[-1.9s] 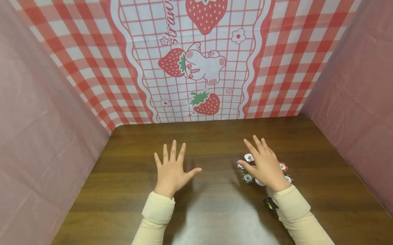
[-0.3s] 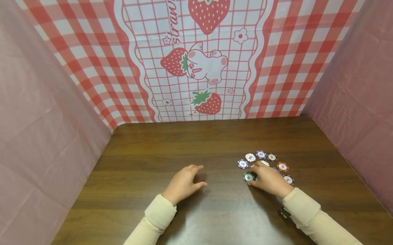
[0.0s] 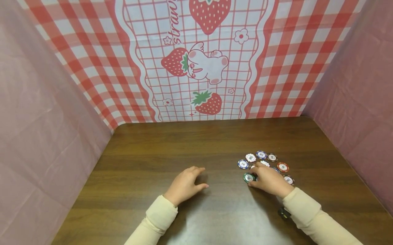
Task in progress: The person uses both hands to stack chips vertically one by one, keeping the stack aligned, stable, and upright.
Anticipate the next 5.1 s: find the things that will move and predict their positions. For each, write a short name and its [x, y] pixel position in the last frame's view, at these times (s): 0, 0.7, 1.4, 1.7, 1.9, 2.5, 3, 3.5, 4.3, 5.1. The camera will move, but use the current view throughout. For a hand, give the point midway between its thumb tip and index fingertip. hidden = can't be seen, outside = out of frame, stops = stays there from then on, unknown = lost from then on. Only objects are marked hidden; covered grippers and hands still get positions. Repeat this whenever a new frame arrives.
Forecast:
green-rimmed poker chip: [249, 178] [248, 178] [236, 176] [229, 179] [223, 181] [216, 184] stops
left hand: [210, 176] [210, 179] [214, 181] [216, 183] stops
right hand: [251, 178] [252, 179] [241, 176] [233, 178] [229, 181] [222, 184] [219, 187] [218, 187] [232, 167] [264, 165]

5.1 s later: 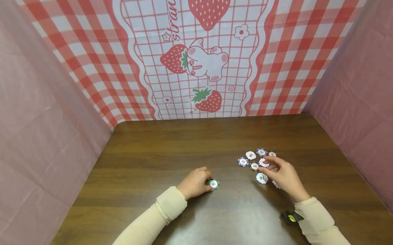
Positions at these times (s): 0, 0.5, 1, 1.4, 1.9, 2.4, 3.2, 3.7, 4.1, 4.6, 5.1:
white and blue poker chip marked 10: [262, 178] [262, 178] [262, 178] [261, 178] [262, 178] [260, 178] [248, 167] [233, 165] [222, 171] [217, 180] [215, 182]
right hand: [264, 163] [267, 170] [266, 175] [265, 178] [265, 180] [263, 179] [253, 167] [237, 167] [226, 172] [221, 181] [219, 183]

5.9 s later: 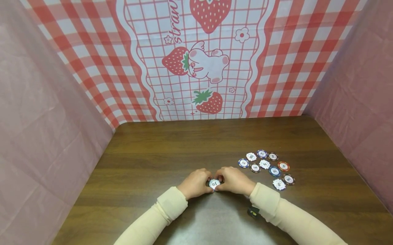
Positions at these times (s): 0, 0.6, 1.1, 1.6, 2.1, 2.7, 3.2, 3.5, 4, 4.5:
right hand: [219, 184] [219, 184] [225, 173] [249, 164] [274, 164] [284, 173] [284, 180] [284, 183] stops

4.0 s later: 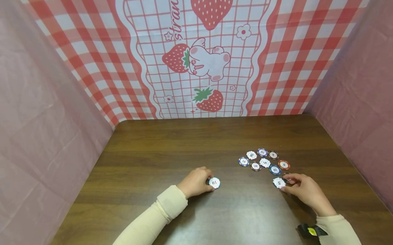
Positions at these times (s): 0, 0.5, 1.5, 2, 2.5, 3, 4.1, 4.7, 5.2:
white and dark blue poker chip marked 5: [279, 183] [279, 183] [278, 182] [277, 176] [265, 168] [243, 164] [218, 178] [216, 180] [215, 182]
right hand: [284, 183] [283, 183] [282, 183] [281, 177] [270, 169] [248, 166] [223, 177] [220, 180] [220, 183]

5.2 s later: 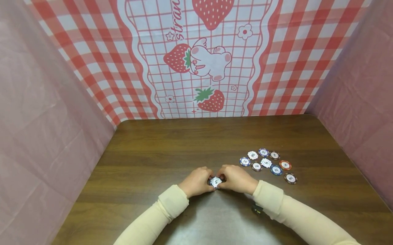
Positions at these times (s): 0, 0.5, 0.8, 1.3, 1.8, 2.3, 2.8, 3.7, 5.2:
right hand: [221, 182] [221, 182] [226, 173] [250, 163] [281, 161] [298, 167] [299, 173] [295, 178] [293, 179]

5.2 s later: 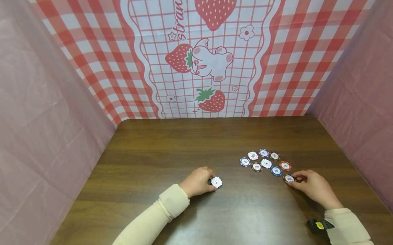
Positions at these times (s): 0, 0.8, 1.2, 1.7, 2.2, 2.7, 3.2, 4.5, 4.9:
brown-rimmed poker chip: [289, 179] [267, 167] [248, 166] [232, 170] [224, 178] [220, 180] [218, 181] stops
right hand: [293, 180] [271, 168] [253, 167] [236, 171] [229, 178] [225, 180] [223, 182] [223, 180] [233, 169]

